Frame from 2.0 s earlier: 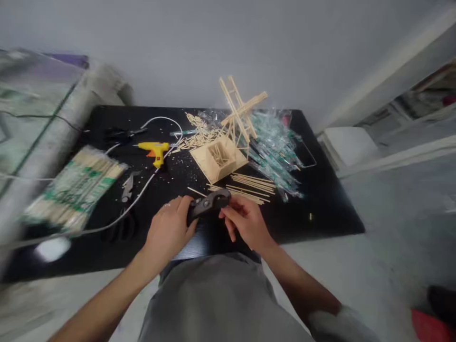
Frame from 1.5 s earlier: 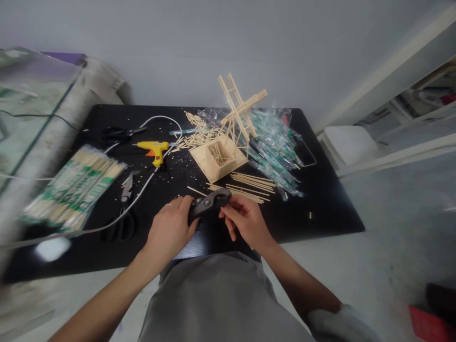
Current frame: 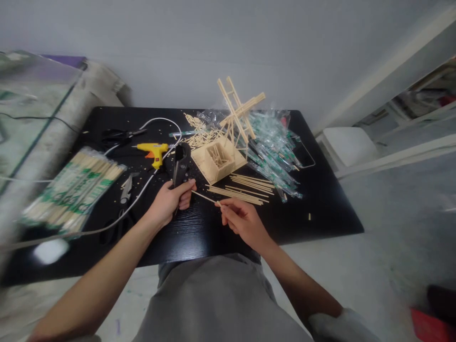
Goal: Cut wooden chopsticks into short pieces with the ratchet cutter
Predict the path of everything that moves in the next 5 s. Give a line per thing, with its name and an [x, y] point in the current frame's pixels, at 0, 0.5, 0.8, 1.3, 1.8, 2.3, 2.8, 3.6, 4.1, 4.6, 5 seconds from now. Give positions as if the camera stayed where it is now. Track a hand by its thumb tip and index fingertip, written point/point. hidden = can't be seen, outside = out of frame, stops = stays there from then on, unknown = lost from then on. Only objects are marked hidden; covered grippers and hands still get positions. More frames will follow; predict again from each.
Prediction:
black ratchet cutter: [180, 169] [172, 166] [169, 163] [168, 164] [168, 162] [168, 162] [169, 163] [182, 169] [191, 176] [205, 186] [207, 195]
wooden chopstick: [239, 225] [247, 181] [248, 179] hidden hidden hidden hidden hidden hidden hidden hidden
wooden chopstick: [212, 200] [212, 200] [212, 200] [205, 206] [233, 196] [233, 196] [233, 196] hidden hidden hidden hidden
wooden chopstick: hidden hidden hidden hidden hidden hidden [241, 193] [233, 213] [233, 196] [236, 203] [238, 209]
left hand: [198, 180]/[194, 190] [190, 177]/[187, 183] [187, 176]/[184, 181] [186, 175]/[182, 179] [187, 174]/[183, 179] [186, 174]/[183, 179] [187, 174]/[183, 180] [178, 166]/[191, 177] [183, 172]/[203, 186] [197, 197]/[201, 187] [200, 206]/[201, 197]
right hand: [220, 207]/[215, 206] [248, 186]/[241, 185] [242, 184]/[237, 183] [223, 210]/[216, 210] [263, 188]/[257, 188] [251, 200]/[249, 201] [253, 198]/[250, 201] [249, 188]/[246, 194] [223, 188]/[219, 184] [220, 192]/[217, 189] [220, 195]/[220, 197]

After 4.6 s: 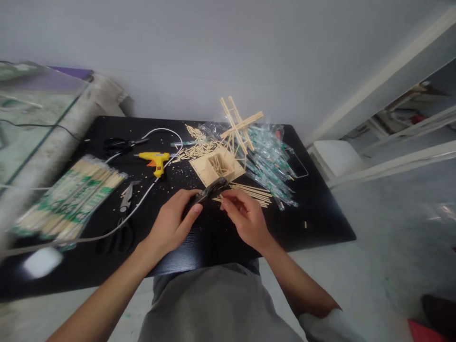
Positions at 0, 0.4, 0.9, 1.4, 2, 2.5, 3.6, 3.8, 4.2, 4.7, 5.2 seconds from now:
black ratchet cutter: [207, 194] [208, 203] [210, 204] [210, 205] [211, 206] [210, 211] stops
wooden chopstick: [237, 211] [239, 216] [240, 217] [239, 218] [239, 222] [241, 229] [241, 231] [241, 230] [241, 233] [240, 237] [240, 238]
left hand: [199, 204]/[203, 195] [202, 214]/[203, 205] [204, 214]/[204, 208] [206, 214]/[202, 213] [205, 215]/[199, 221] [204, 219]/[201, 221] [205, 220]/[199, 226] [204, 220]/[199, 226] [203, 221]/[198, 227] [202, 221]/[204, 224] [203, 219]/[197, 230]
right hand: [223, 199]/[219, 197] [222, 202]/[222, 205] [224, 204]/[224, 207] [224, 204]/[225, 209] [223, 204]/[225, 216] [224, 210]/[221, 217] [222, 211]/[220, 219] [222, 211]/[220, 219] [222, 214]/[220, 222] [221, 215]/[220, 224] [222, 211]/[221, 223]

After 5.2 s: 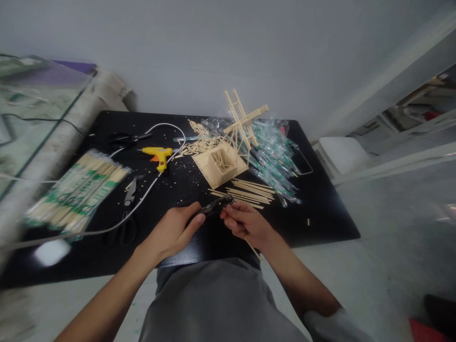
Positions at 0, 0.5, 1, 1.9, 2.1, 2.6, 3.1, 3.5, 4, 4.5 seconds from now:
black ratchet cutter: [211, 207] [203, 194] [184, 179] [182, 179] [182, 180] [206, 203] [208, 205] stops
left hand: [205, 214]/[199, 224] [196, 202]/[195, 220] [180, 172]/[201, 185] [190, 179]/[189, 192] [190, 183]/[193, 194] [205, 215]/[198, 203] [203, 216]/[196, 214] [202, 217]/[196, 215] stops
right hand: [224, 206]/[223, 218] [222, 204]/[219, 214] [223, 203]/[216, 201] [224, 203]/[218, 198] [224, 205]/[219, 203] [224, 202]/[221, 205] [223, 202]/[221, 212] stops

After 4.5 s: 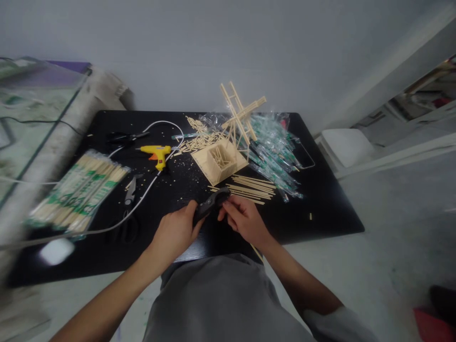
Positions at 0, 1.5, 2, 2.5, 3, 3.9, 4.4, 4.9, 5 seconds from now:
black ratchet cutter: [207, 204] [199, 89] [197, 97] [194, 93] [192, 96] [197, 103] [191, 99] [215, 144] [217, 158]
wooden chopstick: [242, 231] [248, 165] [243, 165] [207, 162] [210, 175] [212, 176] [210, 177] [219, 186] [218, 190]
wooden chopstick: hidden hidden hidden hidden hidden [243, 189] [242, 189] [225, 186] [221, 190]
left hand: [202, 214]/[196, 215] [217, 136]/[210, 134] [216, 147]/[212, 139] [206, 140]/[199, 141] [200, 138]/[194, 139] [202, 141]/[195, 142] [199, 137]/[194, 136] [216, 166]/[214, 164] [215, 174]/[214, 173]
right hand: [222, 201]/[219, 208] [274, 174]/[282, 189] [266, 176]/[269, 189] [250, 185]/[256, 193] [257, 195]/[252, 194] [252, 196]/[251, 196] [254, 193]/[252, 197] [221, 195]/[218, 194] [216, 199]/[213, 196]

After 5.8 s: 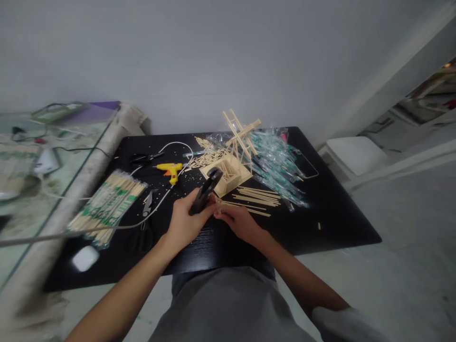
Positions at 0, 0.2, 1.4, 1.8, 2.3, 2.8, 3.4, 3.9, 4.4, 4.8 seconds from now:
black ratchet cutter: [207, 190] [207, 190] [210, 201] [190, 201] [202, 208] [204, 209] [204, 213] [195, 208] [194, 220] [199, 220]
wooden chopstick: [219, 209] [219, 209] [223, 210] [221, 211] [223, 208] [224, 208] [222, 209] [216, 215] [216, 233] [220, 226]
left hand: [218, 204]/[214, 201] [219, 204]/[215, 202] [222, 208]/[222, 207] [193, 209]/[193, 202] [188, 218]/[190, 198] [191, 220]/[193, 201] [174, 221]/[187, 213] [174, 216]/[184, 199] [189, 223]/[187, 234] [197, 222]/[192, 233]

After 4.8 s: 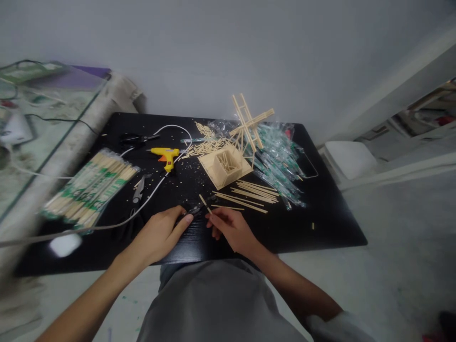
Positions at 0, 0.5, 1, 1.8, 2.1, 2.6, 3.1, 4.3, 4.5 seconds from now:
black ratchet cutter: [195, 211] [198, 209] [201, 214] [205, 221] [206, 220] [203, 221] [188, 193] [185, 148] [197, 166]
wooden chopstick: [217, 219] [218, 218] [225, 231] [229, 258] [230, 267] [228, 263] [231, 263] [235, 244] [236, 237]
left hand: [193, 214]/[186, 224] [196, 213]/[188, 225] [197, 219]/[196, 222] [201, 220]/[190, 240] [202, 219]/[189, 242] [198, 222]/[183, 241] [203, 205]/[202, 206] [201, 165]/[199, 165] [212, 182]/[209, 183]
right hand: [208, 214]/[205, 218] [213, 212]/[209, 218] [218, 221]/[216, 231] [220, 231]/[212, 213] [219, 236]/[213, 211] [220, 235]/[215, 205] [218, 235]/[212, 213] [227, 225]/[221, 219] [228, 219]/[222, 213]

